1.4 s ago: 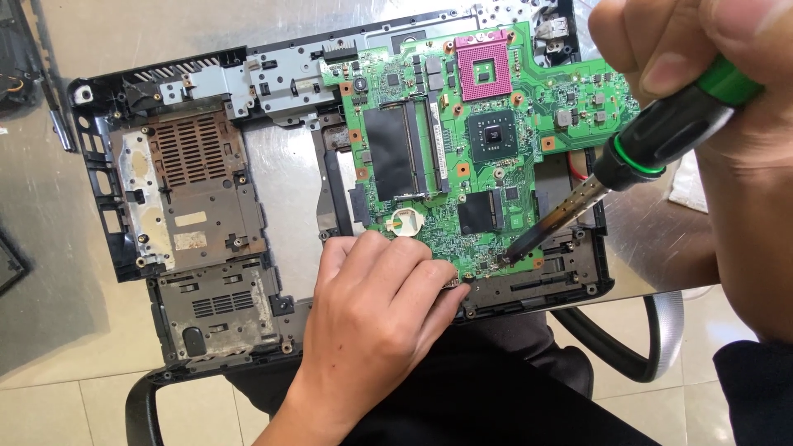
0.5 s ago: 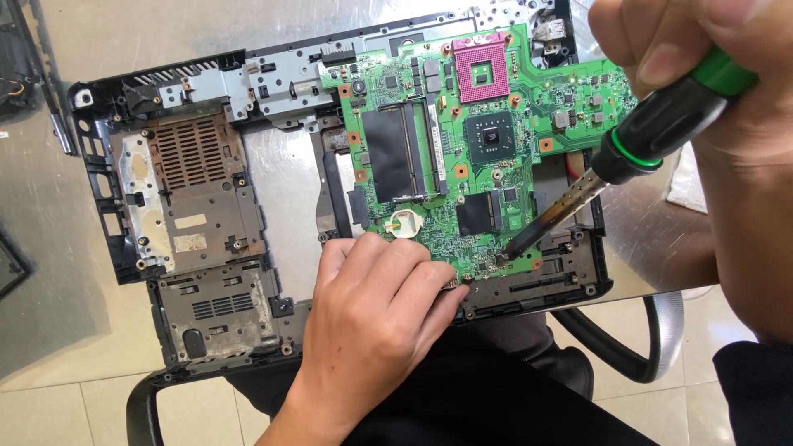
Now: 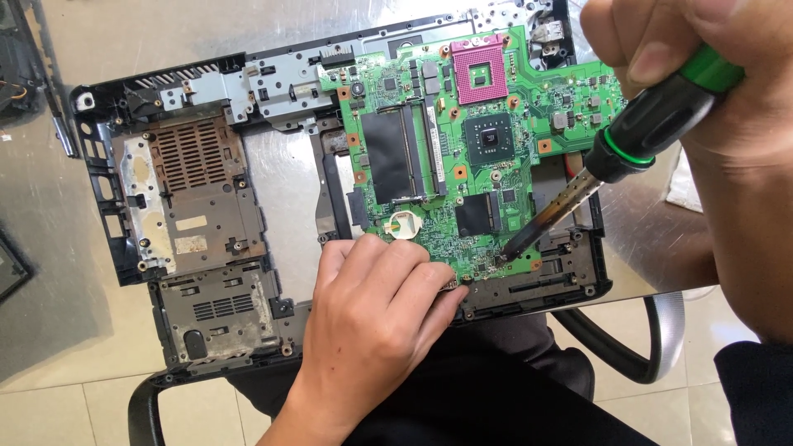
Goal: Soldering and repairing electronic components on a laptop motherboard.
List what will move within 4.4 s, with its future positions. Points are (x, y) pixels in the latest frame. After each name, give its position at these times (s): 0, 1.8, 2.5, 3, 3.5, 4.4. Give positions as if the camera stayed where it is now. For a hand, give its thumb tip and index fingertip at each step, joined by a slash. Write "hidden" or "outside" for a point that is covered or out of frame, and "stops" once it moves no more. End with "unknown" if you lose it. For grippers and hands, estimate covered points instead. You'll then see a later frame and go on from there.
green and black soldering iron: (617, 155) (579, 128) (590, 138) (586, 132) stops
right hand: (705, 1)/(657, 71) (605, 3)/(606, 42) (590, 24)/(610, 41) (648, 55)/(618, 36) (633, 18)/(615, 34) (641, 9)/(615, 36)

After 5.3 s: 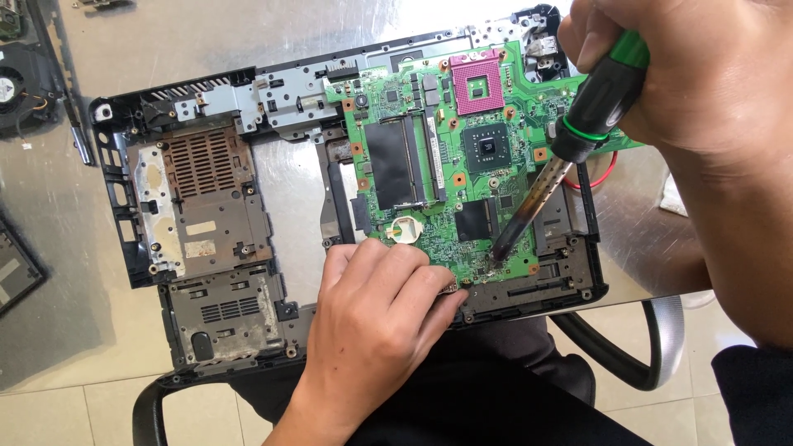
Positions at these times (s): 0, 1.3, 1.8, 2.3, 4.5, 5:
green and black soldering iron: (576, 140) (571, 134) (575, 129) (603, 102) (590, 42) (611, 62)
yellow solder wire spool: hidden hidden hidden hidden (418, 318) (437, 301)
left hand: (465, 282)/(440, 287) (464, 284)/(437, 288) (462, 286)/(436, 289) (464, 296)/(434, 292) (461, 294)/(446, 278) (484, 280)/(481, 285)
right hand: (608, 46)/(599, 49) outside/(589, 41) outside/(599, 32) outside/(634, 25) outside unknown

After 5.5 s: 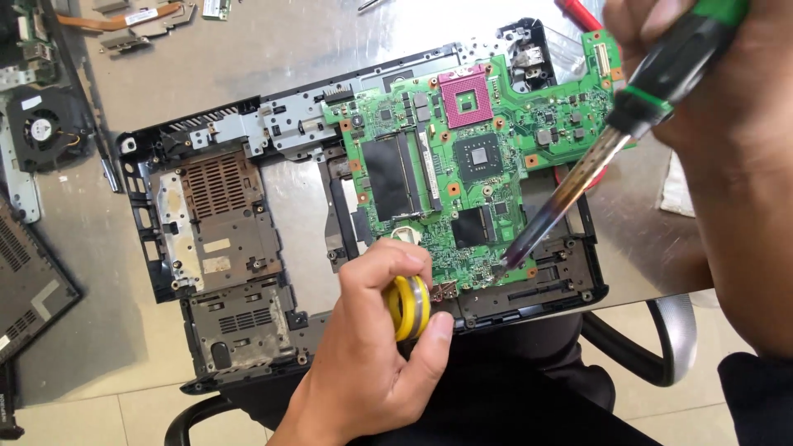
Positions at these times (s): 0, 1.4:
green and black soldering iron: (638, 111) outside
yellow solder wire spool: (406, 306) (327, 317)
left hand: (443, 318)/(413, 270) (406, 292)/(388, 299)
right hand: outside/(663, 29) outside

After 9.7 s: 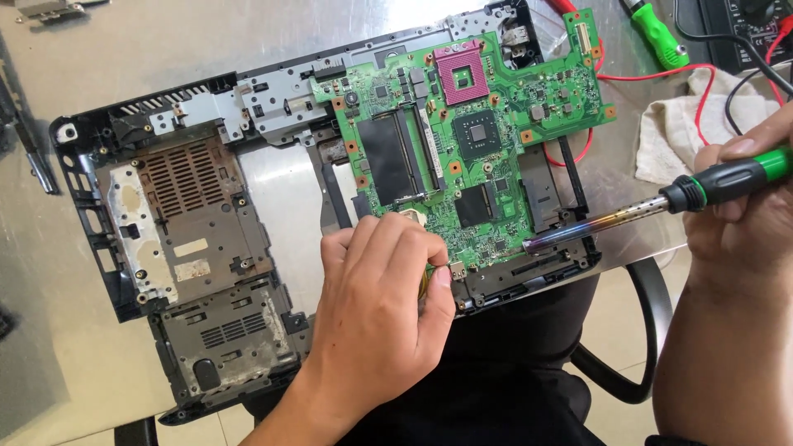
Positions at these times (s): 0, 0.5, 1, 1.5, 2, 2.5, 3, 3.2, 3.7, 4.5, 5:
green and black soldering iron: (685, 195) (672, 204) (678, 214) (684, 226) (689, 231) (683, 230) (674, 228) (679, 228) (681, 228) (686, 231) (679, 235)
right hand: outside/(744, 159) outside/(774, 164) outside/(769, 187) outside/(763, 202) outside/(768, 213) outside/(757, 210) outside/(745, 210) outside/(745, 210) outside/(754, 210) outside/(759, 213) outside/(759, 219)

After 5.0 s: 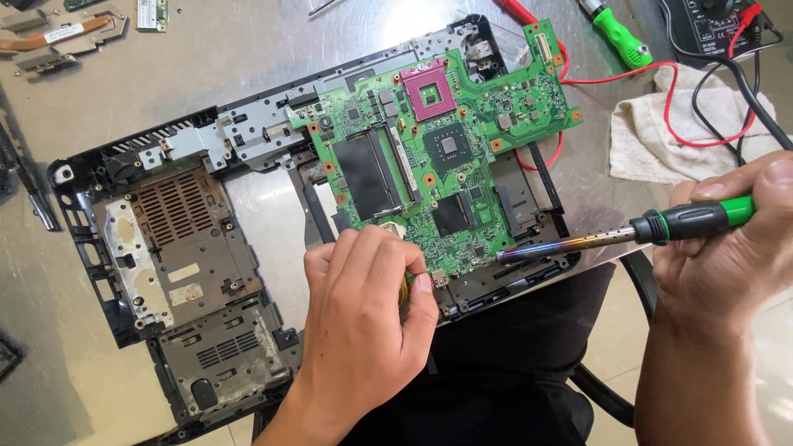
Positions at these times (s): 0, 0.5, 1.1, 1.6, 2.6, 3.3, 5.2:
green and black soldering iron: (652, 228) (658, 227) (657, 229) (661, 231) (662, 235) (741, 189) outside
right hand: (777, 171)/(725, 207) (786, 166)/(728, 207) (790, 167)/(735, 206) outside/(739, 211) outside/(754, 214) outside unknown

